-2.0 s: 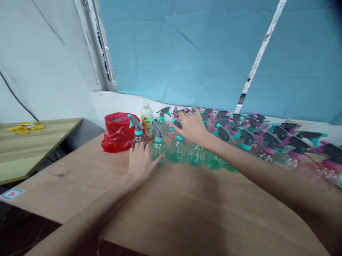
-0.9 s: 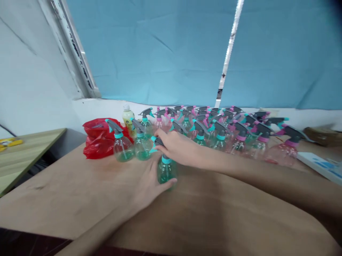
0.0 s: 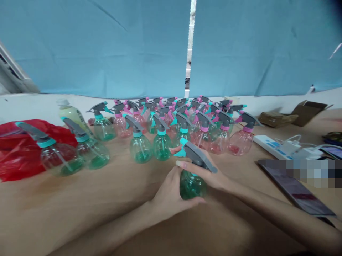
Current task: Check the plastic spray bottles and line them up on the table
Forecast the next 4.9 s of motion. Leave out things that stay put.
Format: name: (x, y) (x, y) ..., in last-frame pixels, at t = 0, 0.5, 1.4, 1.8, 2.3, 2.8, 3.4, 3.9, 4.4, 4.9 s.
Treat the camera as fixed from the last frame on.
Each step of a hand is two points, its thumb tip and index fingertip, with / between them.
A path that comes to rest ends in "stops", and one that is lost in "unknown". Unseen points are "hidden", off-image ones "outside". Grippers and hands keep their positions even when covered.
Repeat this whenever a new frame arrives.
green spray bottle with grey and teal trigger: (192, 176) (179, 166) (173, 159) (175, 159) (176, 160) stops
left hand: (205, 201)/(193, 163) (176, 193)/(172, 166) (168, 189)/(168, 170) stops
right hand: (178, 166)/(173, 154) (172, 154)/(168, 146) (168, 148)/(168, 150) (171, 146)/(173, 155) (170, 150)/(165, 143) (171, 151)/(165, 143) (171, 152)/(166, 143) (171, 151)/(165, 143) (171, 151)/(168, 148) (172, 149)/(172, 151)

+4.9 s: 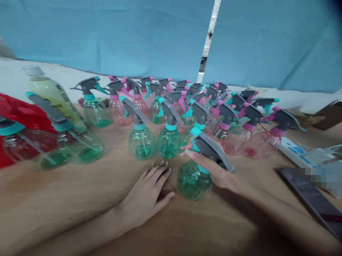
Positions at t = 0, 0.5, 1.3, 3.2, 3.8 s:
right hand: (189, 153)/(187, 155) (187, 157)/(183, 144) (187, 158)/(182, 141) unknown

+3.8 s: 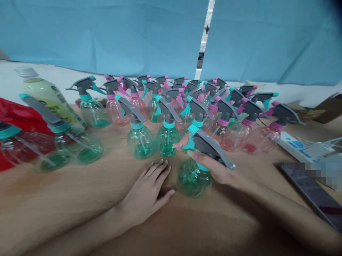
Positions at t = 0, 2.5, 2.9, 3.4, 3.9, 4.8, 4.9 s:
right hand: (188, 153)/(180, 150) (187, 155)/(180, 153) (187, 155)/(188, 161) (188, 157)/(175, 142) (188, 157)/(175, 143) (184, 157)/(178, 144) (184, 157)/(179, 145)

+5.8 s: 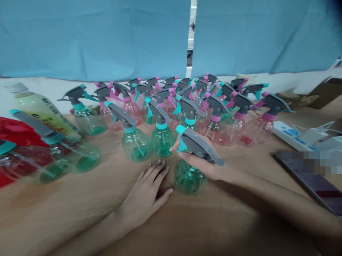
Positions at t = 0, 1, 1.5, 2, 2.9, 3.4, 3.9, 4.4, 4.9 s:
green spray bottle with grey and teal trigger: (190, 166) (193, 167) (188, 170) (165, 182) (90, 171) (99, 153) (103, 143) stops
green spray bottle with grey and teal trigger: (135, 138) (135, 138) (135, 138) (135, 138) (135, 138) (136, 140) (137, 147) (145, 176) (187, 179)
left hand: (171, 189)/(169, 168) (170, 186)/(169, 168) (179, 197)/(173, 170) (163, 210)/(156, 179) (95, 187)/(78, 168) (106, 160)/(90, 146) (106, 160)/(89, 143) (157, 204)/(132, 164) (199, 213)/(184, 169)
right hand: (182, 156)/(175, 151) (179, 156)/(171, 142) (176, 157)/(171, 136) (152, 165)/(157, 142) (48, 157)/(63, 136) (107, 122)/(113, 109) (111, 126)/(113, 113) (87, 194)/(109, 143) (175, 206)/(170, 151)

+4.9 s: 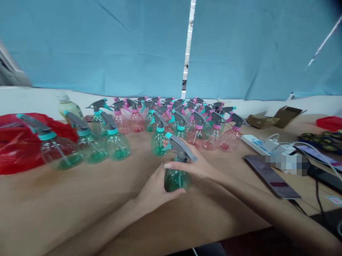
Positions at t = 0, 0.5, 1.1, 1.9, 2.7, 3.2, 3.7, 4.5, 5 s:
green spray bottle with grey and teal trigger: (177, 170) (179, 167) (185, 154) (185, 156) (188, 162) stops
left hand: (183, 189)/(175, 160) (182, 184)/(178, 156) (166, 179)/(166, 161) (167, 180)/(168, 165) (168, 183)/(168, 166) stops
right hand: (167, 168)/(166, 141) (166, 157)/(163, 143) (175, 140)/(174, 136) (176, 139)/(174, 139) (178, 142)/(176, 149) (176, 146)/(172, 142) stops

